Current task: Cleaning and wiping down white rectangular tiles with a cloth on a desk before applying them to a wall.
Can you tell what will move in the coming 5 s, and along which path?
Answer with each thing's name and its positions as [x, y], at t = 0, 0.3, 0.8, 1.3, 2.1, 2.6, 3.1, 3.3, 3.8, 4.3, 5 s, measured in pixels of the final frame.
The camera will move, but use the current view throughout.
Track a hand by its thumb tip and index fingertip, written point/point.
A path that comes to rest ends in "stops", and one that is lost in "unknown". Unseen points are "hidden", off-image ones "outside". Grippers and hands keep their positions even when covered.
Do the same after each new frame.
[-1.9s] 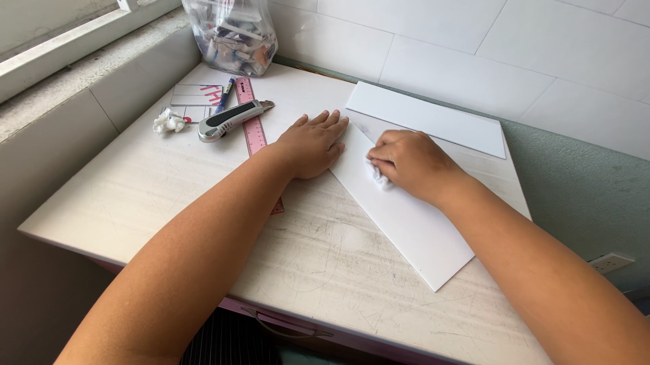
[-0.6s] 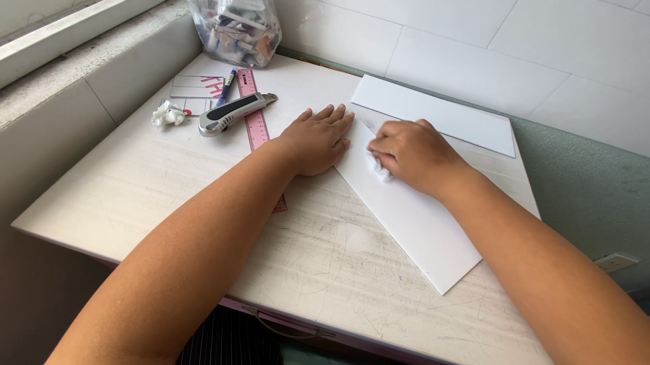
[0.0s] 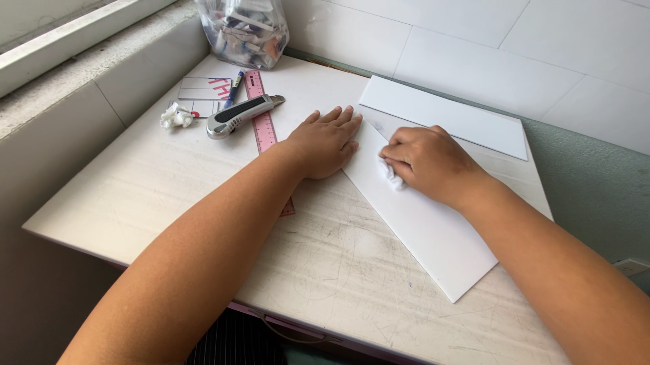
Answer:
white wiping cloth: [392, 174] [387, 170] [397, 178] [367, 139] [378, 152] [387, 161] [379, 151] [393, 164] [396, 167] [418, 91] [354, 129]
left hand: [354, 143]/[358, 118] [354, 142]/[358, 119] [356, 143]/[358, 118] [348, 138]/[351, 115] [346, 140]/[350, 115] [348, 139]/[351, 116] [349, 139]/[351, 115] [348, 139]/[350, 115] [347, 139]/[350, 115] [346, 140]/[350, 112] [332, 132]/[334, 114]
right hand: [389, 161]/[384, 159] [383, 156]/[380, 154] [391, 170]/[382, 162] [374, 134]/[368, 132] [379, 145]/[374, 143] [385, 150]/[388, 151] [380, 142]/[383, 143] [393, 155]/[394, 158] [393, 156]/[397, 158] [426, 78]/[434, 81] [366, 140]/[362, 142]

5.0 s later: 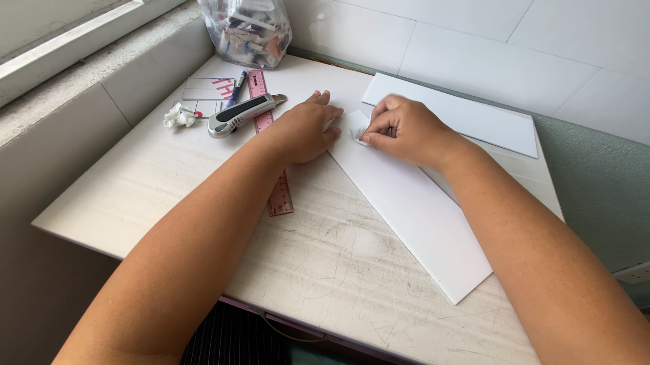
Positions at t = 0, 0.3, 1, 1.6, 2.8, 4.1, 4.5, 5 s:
white wiping cloth: [357, 128] [360, 129] [407, 208] [414, 240] [388, 218] [404, 231] [403, 235] [408, 239]
left hand: [335, 131]/[338, 112] [335, 130]/[351, 115] [336, 129]/[355, 118] [337, 128]/[354, 117] [339, 128]/[360, 114] stops
right hand: [369, 139]/[366, 141] [370, 145]/[369, 141] [418, 213]/[427, 215] [419, 244]/[432, 252] [398, 231]/[398, 233] [423, 247]/[419, 254] [423, 252]/[421, 258] [426, 254]/[419, 259]

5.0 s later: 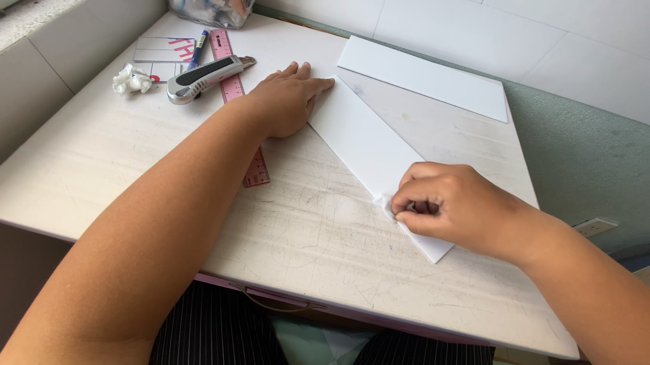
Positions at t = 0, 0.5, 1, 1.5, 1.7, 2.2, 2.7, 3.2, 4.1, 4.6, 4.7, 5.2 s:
white wiping cloth: [386, 205] [374, 191] [369, 179] [417, 235] [387, 197] [385, 208] [398, 219] [409, 230] [405, 226] [399, 209] [402, 219] [434, 215]
left hand: [313, 94]/[334, 81] [314, 95]/[334, 81] [313, 95]/[333, 80] [310, 94]/[332, 81] [339, 116]/[331, 80] stops
right hand: [403, 218]/[396, 224] [386, 207]/[383, 210] [382, 193]/[376, 192] [432, 251]/[427, 251] [401, 215]/[394, 215] [402, 222]/[395, 224] [422, 236]/[418, 243] [434, 248]/[434, 254] [429, 243]/[427, 250] [419, 227]/[413, 234] [421, 235]/[420, 243] [448, 223]/[449, 222]

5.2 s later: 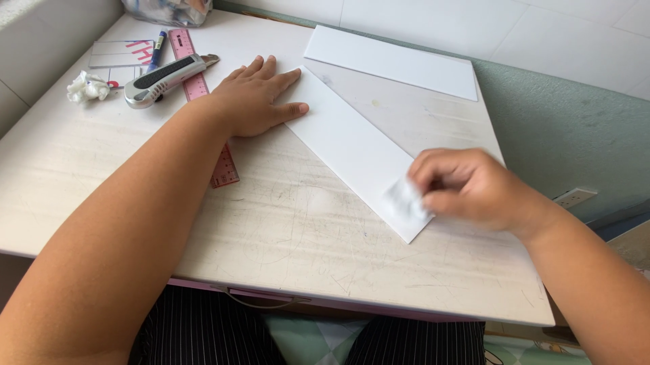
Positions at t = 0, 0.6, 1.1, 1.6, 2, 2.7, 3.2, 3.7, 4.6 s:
white wiping cloth: [406, 199] [436, 180] [422, 178] [392, 195] [398, 181] [404, 193] [405, 196] [401, 188] [417, 201]
left hand: [306, 106]/[298, 71] [327, 113]/[321, 65] [359, 181]/[373, 125] stops
right hand: [420, 205]/[421, 204] [451, 187]/[447, 187] [435, 190]/[432, 184] [431, 225]/[411, 218] [439, 217]/[425, 214] [432, 263]/[394, 231] [423, 256]/[397, 237] [414, 240]/[392, 226] [432, 250]/[407, 242]

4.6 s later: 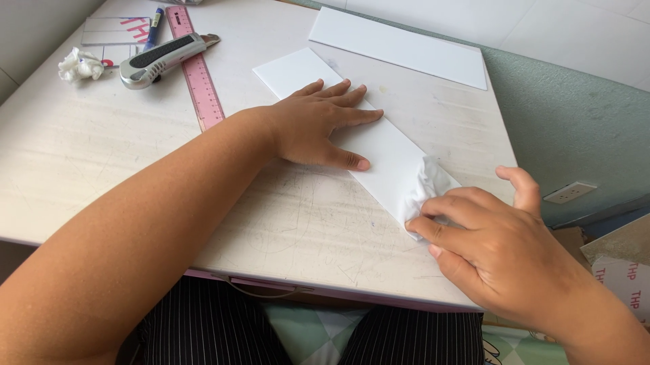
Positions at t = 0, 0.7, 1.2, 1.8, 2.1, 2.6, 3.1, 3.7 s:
white wiping cloth: [427, 193] [423, 188] [415, 184] [414, 179] [448, 187] [412, 183] [416, 192] [420, 199]
right hand: [441, 243]/[416, 234] [438, 241]/[413, 229] [426, 233]/[405, 227] [424, 229]/[402, 216] [455, 227]/[438, 218] [398, 214]/[398, 209] [390, 207]/[388, 213] [402, 216]/[398, 221]

